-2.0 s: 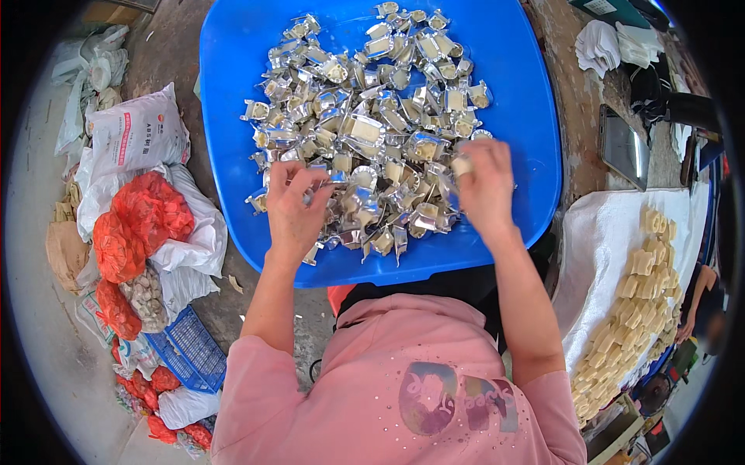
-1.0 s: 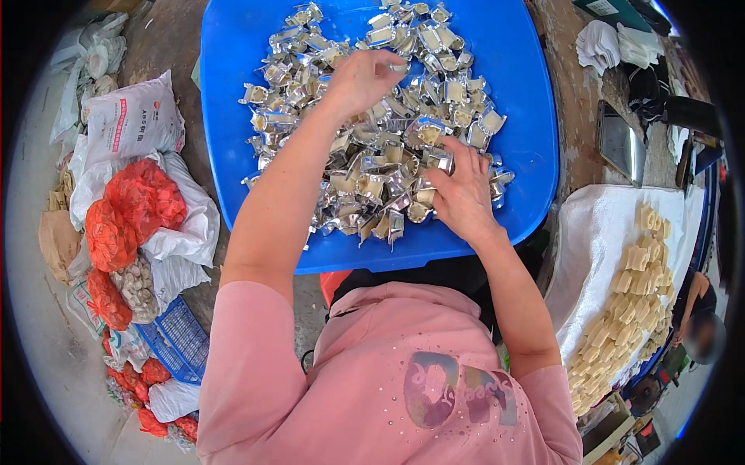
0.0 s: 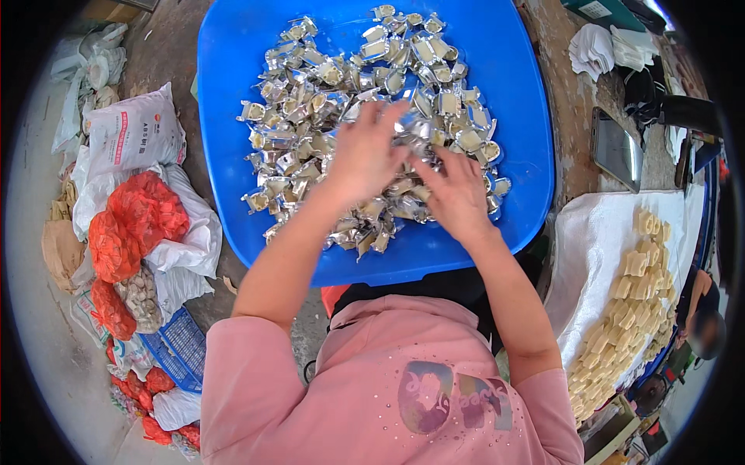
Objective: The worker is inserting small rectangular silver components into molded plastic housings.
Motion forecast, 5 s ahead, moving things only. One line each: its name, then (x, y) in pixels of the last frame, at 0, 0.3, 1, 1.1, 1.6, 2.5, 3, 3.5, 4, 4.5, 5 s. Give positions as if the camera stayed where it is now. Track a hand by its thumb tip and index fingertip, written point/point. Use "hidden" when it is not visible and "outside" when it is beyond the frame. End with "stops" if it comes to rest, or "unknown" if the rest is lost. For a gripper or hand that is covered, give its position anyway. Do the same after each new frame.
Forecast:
silver and cream plastic housing: hidden hidden hidden hidden hidden hidden (379, 109) (413, 127) (486, 221) (493, 276) (473, 231)
left hand: (401, 150)/(402, 108) (453, 208)/(475, 170) (368, 153)/(359, 119) (369, 147)/(358, 117) (372, 150)/(374, 129) (366, 129)/(384, 111) (366, 120)/(378, 102) (403, 125)/(418, 114) (477, 228)/(486, 192) (488, 283)/(501, 260) (419, 226)/(431, 196)
right hand: (434, 190)/(410, 162) (477, 163)/(474, 129) (496, 183)/(498, 149) (496, 186)/(497, 151) (487, 189)/(487, 160) (482, 178)/(483, 154) (498, 205)/(504, 184) (532, 252)/(545, 234) (496, 265)/(508, 246) (491, 294)/(498, 289) (489, 251)/(489, 242)

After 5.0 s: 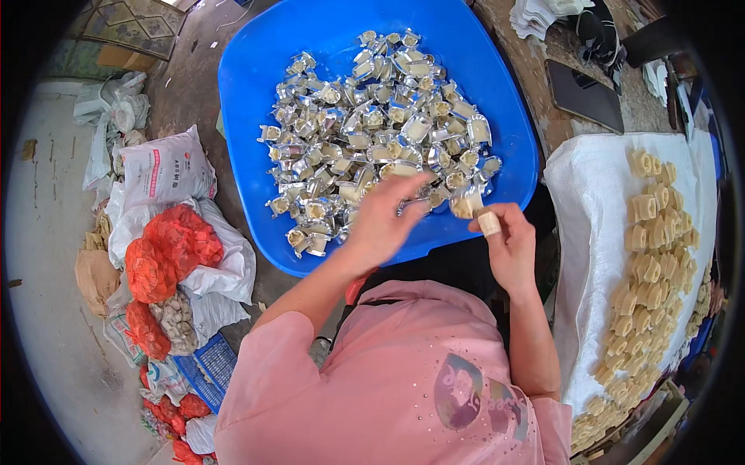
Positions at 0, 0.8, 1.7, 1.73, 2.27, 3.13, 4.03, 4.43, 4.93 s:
silver and cream plastic housing: hidden hidden hidden hidden hidden hidden (440, 193) (420, 256) outside
left hand: (414, 204)/(420, 176) (337, 142)/(333, 115) (566, 163)/(540, 131) (567, 164)/(542, 132) (567, 166)/(545, 135) (577, 163)/(566, 131) (438, 210)/(437, 193) (398, 261)/(404, 235) outside
right hand: (485, 219)/(482, 209) (578, 267)/(589, 251) (564, 321)/(570, 310) (563, 322)/(569, 310) (563, 326)/(572, 307) (570, 322)/(581, 296) (576, 310)/(592, 288) (579, 307)/(594, 285) outside

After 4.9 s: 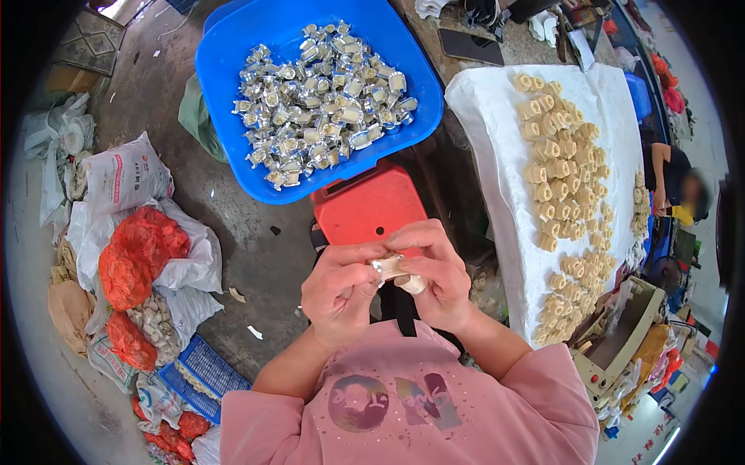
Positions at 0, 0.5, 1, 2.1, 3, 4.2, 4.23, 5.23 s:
silver and cream plastic housing: (389, 267) (379, 298) (350, 317) (352, 325) (352, 328) (323, 252) (322, 243) hidden
left hand: (380, 277)/(368, 266) (374, 304)/(370, 300) (351, 319)/(342, 321) (343, 328)/(335, 331) (338, 322)/(333, 326) (314, 256)/(320, 240) (312, 247)/(317, 228) (294, 170)/(275, 150)
right hand: (392, 274)/(397, 263) (383, 305)/(393, 299) (355, 320)/(361, 319) (365, 326)/(362, 336) (375, 336)/(370, 300) (328, 257)/(334, 247) (327, 242)/(334, 233) (343, 148)/(346, 132)

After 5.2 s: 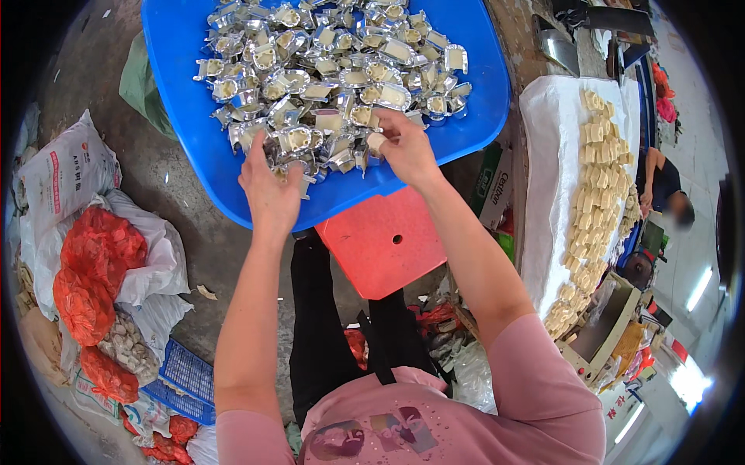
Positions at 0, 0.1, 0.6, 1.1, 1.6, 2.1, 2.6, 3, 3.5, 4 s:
silver and cream plastic housing: (297, 180) (299, 170) (366, 179) (386, 251) (367, 240) (356, 229) hidden hidden hidden hidden
left hand: (297, 169)/(266, 136) (305, 171)/(287, 137) (350, 192)/(348, 186) (383, 255)/(376, 249) (366, 247)/(358, 239) (353, 237)/(346, 230) (280, 184)/(250, 159) (271, 146)/(235, 145) (295, 148)/(245, 127) (320, 116)/(294, 82)
right hand: (371, 140)/(374, 116) (370, 138)/(373, 119) (384, 195)/(386, 162) (395, 251)/(394, 228) (379, 247)/(373, 226) (374, 239)/(372, 218) (409, 123)/(410, 96) (340, 167)/(321, 122) (370, 125)/(374, 102) (457, 52)/(459, 53)

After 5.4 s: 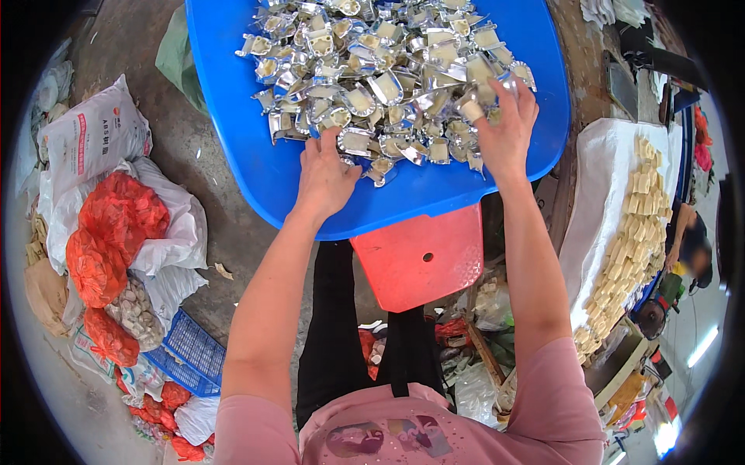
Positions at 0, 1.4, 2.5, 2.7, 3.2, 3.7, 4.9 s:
pile of silver and cream parts: (384, 79) (385, 80) (363, 61) (367, 60) (374, 68) (388, 74) (381, 68)
left hand: (351, 171)/(332, 129) (348, 162)/(327, 128) (412, 140)/(418, 102) (426, 171)/(436, 139) (320, 127)/(300, 88) (314, 93)/(310, 53) (333, 163)/(338, 135)
right hand: (476, 108)/(487, 79) (452, 138)/(437, 117) (389, 89)/(380, 52) (331, 111)/(309, 101) (427, 105)/(414, 80) (469, 101)/(450, 69) (439, 125)/(411, 112)

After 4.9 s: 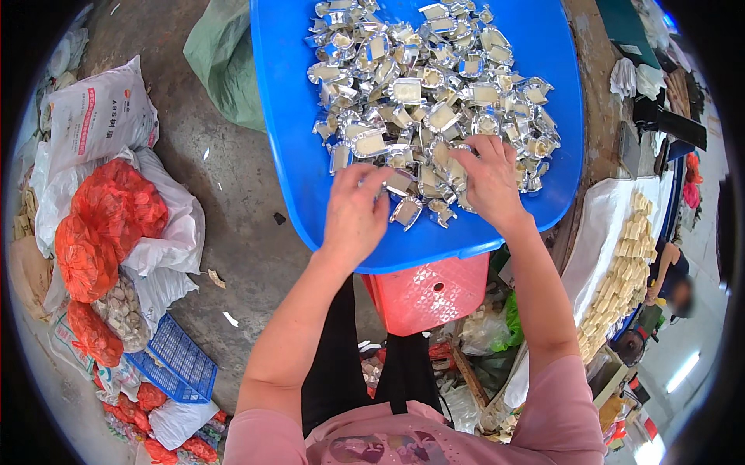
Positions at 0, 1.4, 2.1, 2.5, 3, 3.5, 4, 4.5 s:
silver and cream plastic housing: (396, 183) (402, 228) (435, 263) (437, 295) (439, 307) (434, 310) (415, 310) (395, 253)
pile of silver and cream parts: (428, 107) (429, 123) stops
left hand: (380, 195)/(389, 170) (383, 231)/(377, 218) (418, 269)/(429, 275) (418, 294)/(429, 300) (415, 308)/(430, 314) (406, 308)/(424, 314) (397, 309)/(409, 312) (385, 256)/(389, 253)
right hand: (477, 173)/(455, 158) (416, 240)/(416, 223) (455, 267)/(453, 229) (443, 308)/(441, 289) (456, 318)/(453, 301) (438, 319)/(436, 307) (425, 315)/(419, 307) (409, 245)/(408, 223)

